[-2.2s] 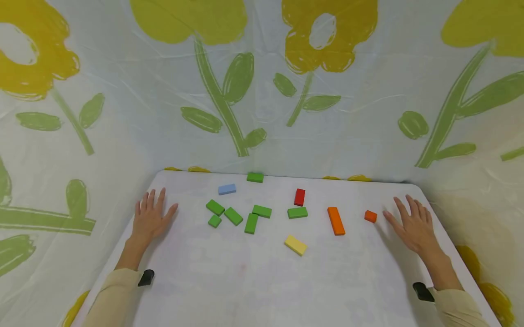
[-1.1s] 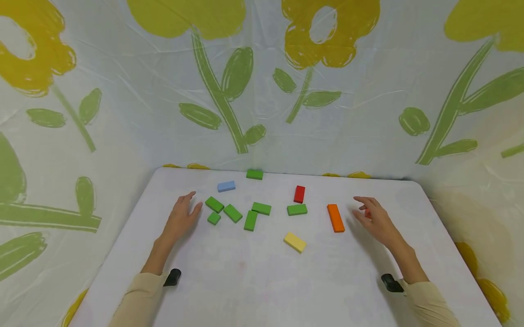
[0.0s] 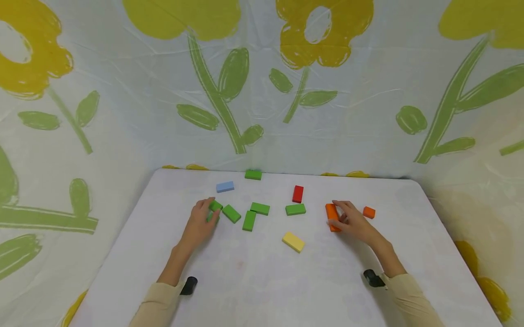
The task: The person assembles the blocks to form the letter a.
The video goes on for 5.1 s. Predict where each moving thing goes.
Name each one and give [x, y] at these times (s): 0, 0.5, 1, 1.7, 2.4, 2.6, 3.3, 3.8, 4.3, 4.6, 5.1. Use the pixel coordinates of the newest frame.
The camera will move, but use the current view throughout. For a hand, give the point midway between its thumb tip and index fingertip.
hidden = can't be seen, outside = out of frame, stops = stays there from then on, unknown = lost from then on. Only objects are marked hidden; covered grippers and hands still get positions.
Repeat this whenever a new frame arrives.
long orange block: [332, 217] [331, 217] [326, 216] [319, 220] stops
left hand: [217, 206] [217, 209] [216, 211] [216, 212] [215, 212] [216, 211] [231, 205] [253, 205] [274, 207] [284, 208] [301, 213]
right hand: [333, 213] [331, 213] [328, 208] [321, 211] [321, 212] [320, 212] [328, 209] [342, 207] [365, 208] [374, 208] [379, 209]

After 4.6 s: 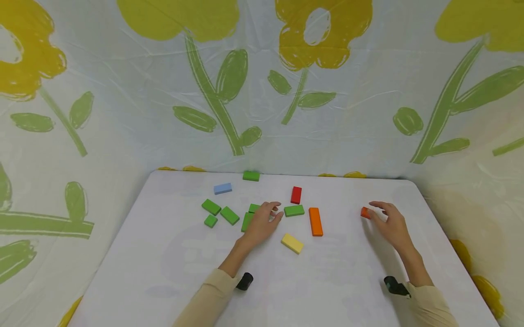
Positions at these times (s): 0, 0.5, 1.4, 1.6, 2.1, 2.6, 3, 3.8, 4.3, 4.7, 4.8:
small orange block: [366, 213] [366, 213] [366, 212] [366, 211] [365, 214] [358, 219] [351, 224] [330, 236] [322, 242] stops
left hand: [283, 210] [299, 215] [315, 219] stops
right hand: [372, 208] [376, 209] [369, 210] [368, 212] [368, 213] [361, 218] [354, 223] [333, 236] [326, 241] stops

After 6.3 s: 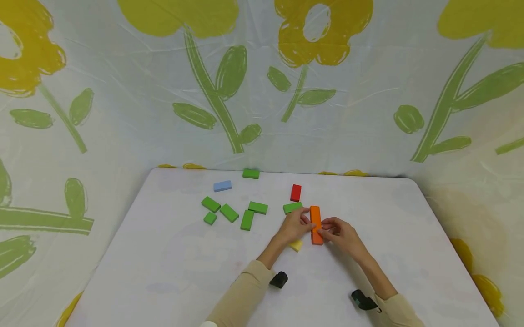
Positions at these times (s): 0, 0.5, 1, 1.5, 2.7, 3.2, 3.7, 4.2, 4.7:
left hand: [314, 219] [314, 219] [310, 216] [299, 206] [297, 209] [300, 211] [301, 210] [300, 206] [297, 192]

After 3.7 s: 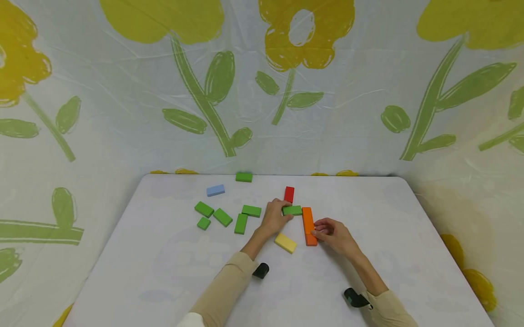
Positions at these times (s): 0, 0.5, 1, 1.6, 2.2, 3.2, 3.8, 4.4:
red block: [289, 194] [289, 194] [289, 194] [289, 193] [289, 193] [280, 198] [275, 211] [271, 212]
left hand: [294, 212] [293, 208] [289, 194] [290, 195] [289, 196] [279, 198] [274, 208] [272, 214]

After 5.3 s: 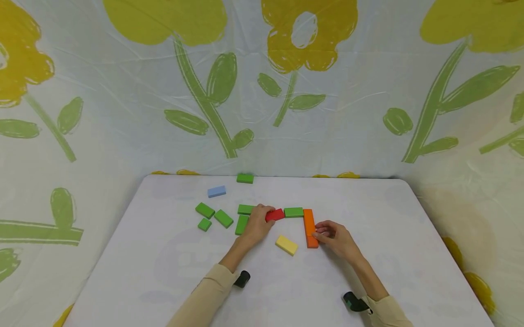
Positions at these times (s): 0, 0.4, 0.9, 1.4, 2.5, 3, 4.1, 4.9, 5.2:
yellow block: [287, 244] [287, 244] [287, 244] [287, 244] [287, 245] [288, 244] [297, 248] [306, 263] [309, 262]
left hand: [276, 216] [276, 216] [276, 215] [278, 225] [290, 243] [293, 245] [298, 244] [307, 257] [310, 258]

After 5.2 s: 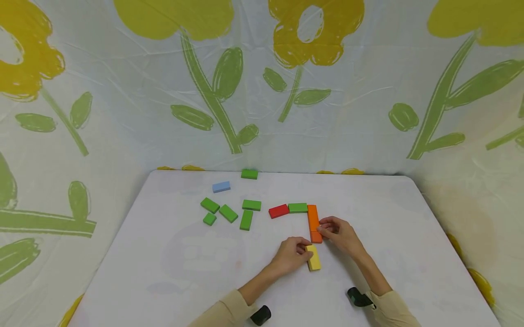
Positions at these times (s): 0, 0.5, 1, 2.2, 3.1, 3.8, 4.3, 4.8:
left hand: [314, 252] [315, 253] [317, 249] [318, 246] [317, 245] [286, 226] [269, 218] [249, 216]

